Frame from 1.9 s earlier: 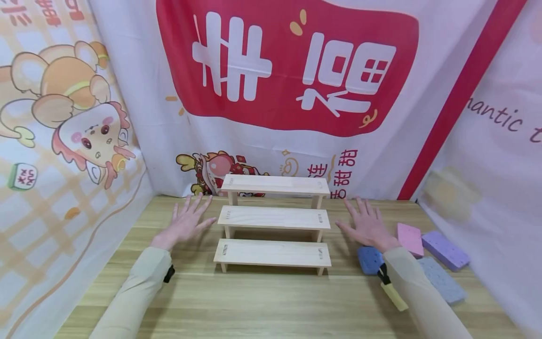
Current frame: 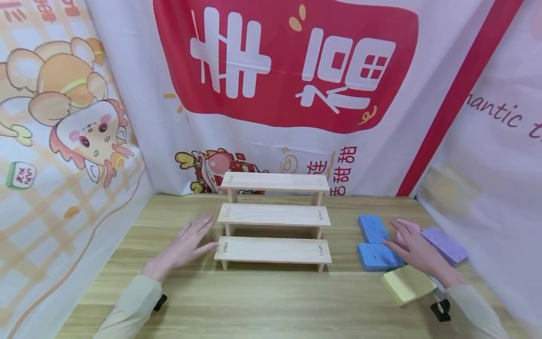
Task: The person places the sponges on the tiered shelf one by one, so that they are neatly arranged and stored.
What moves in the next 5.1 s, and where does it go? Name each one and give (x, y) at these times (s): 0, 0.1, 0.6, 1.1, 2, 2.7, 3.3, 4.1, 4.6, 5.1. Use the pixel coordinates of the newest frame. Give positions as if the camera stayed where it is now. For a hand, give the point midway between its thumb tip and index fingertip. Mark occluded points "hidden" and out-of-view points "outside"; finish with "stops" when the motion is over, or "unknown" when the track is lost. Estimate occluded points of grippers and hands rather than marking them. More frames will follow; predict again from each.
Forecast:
gray sponge: (440, 276) (440, 276) (440, 276) (440, 276) (440, 276) (435, 270) (436, 270) (444, 264) (436, 246) (416, 227)
left hand: (212, 230) (212, 231) (215, 236) (218, 241) (219, 243) unknown
right hand: (382, 231) (387, 234) (410, 244) (424, 258) (442, 279) (440, 282) (441, 280) (451, 270) (442, 254) (423, 236)

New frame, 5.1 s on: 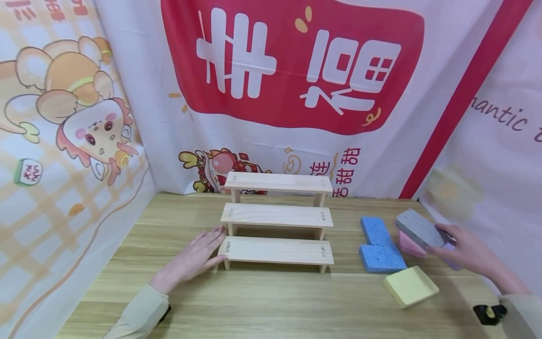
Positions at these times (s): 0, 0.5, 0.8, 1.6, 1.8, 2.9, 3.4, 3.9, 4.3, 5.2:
gray sponge: (422, 230) (401, 209) (387, 200) (359, 184) (353, 184) (317, 181) (303, 181) (291, 179) (281, 178) (265, 177)
right hand: (426, 239) (405, 217) (391, 206) (364, 189) (358, 189) (323, 185) (310, 184) (297, 180) (286, 179) (270, 177)

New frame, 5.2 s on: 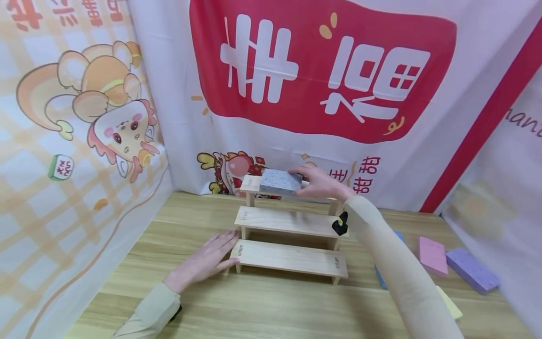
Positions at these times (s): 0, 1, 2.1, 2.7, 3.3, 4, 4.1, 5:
right hand: (286, 182) (282, 181) (291, 178) (309, 181) (334, 191) (373, 206) (379, 208) (432, 231)

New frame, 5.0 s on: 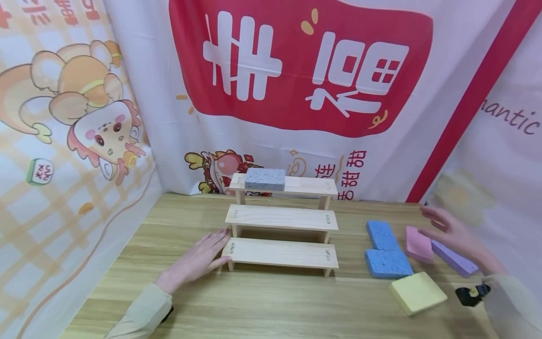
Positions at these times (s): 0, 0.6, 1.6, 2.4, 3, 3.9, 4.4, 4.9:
purple sponge: (455, 257) (455, 257) (455, 257) (453, 254) (454, 254) (454, 253) (454, 241) (443, 229)
right hand: (415, 220) (439, 233) (459, 248) (460, 255) (457, 259) (461, 258) (461, 246) (449, 234)

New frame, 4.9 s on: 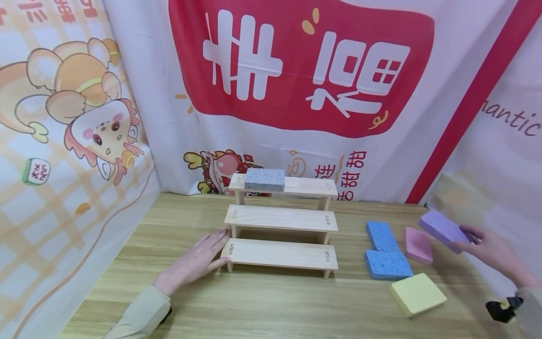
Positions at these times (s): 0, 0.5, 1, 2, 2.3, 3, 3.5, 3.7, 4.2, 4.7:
purple sponge: (445, 231) (429, 219) (413, 210) (382, 196) (375, 192) (349, 186) (332, 182) (328, 183) (318, 182) (311, 182)
right hand: (449, 235) (432, 222) (418, 213) (386, 200) (379, 195) (353, 187) (335, 183) (332, 184) (322, 181) (315, 182)

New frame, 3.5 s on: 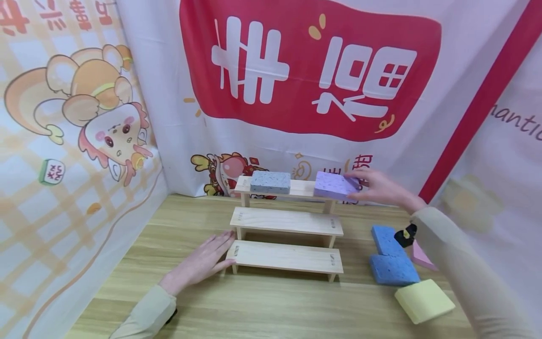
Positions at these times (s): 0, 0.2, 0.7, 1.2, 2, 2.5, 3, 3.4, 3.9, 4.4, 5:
purple sponge: (337, 186) (334, 186) (323, 184) (316, 184) stops
right hand: (341, 187) (337, 187) (327, 184) (320, 185) (316, 185) (316, 185) (316, 185) (316, 184) (326, 181) (344, 188) (372, 202)

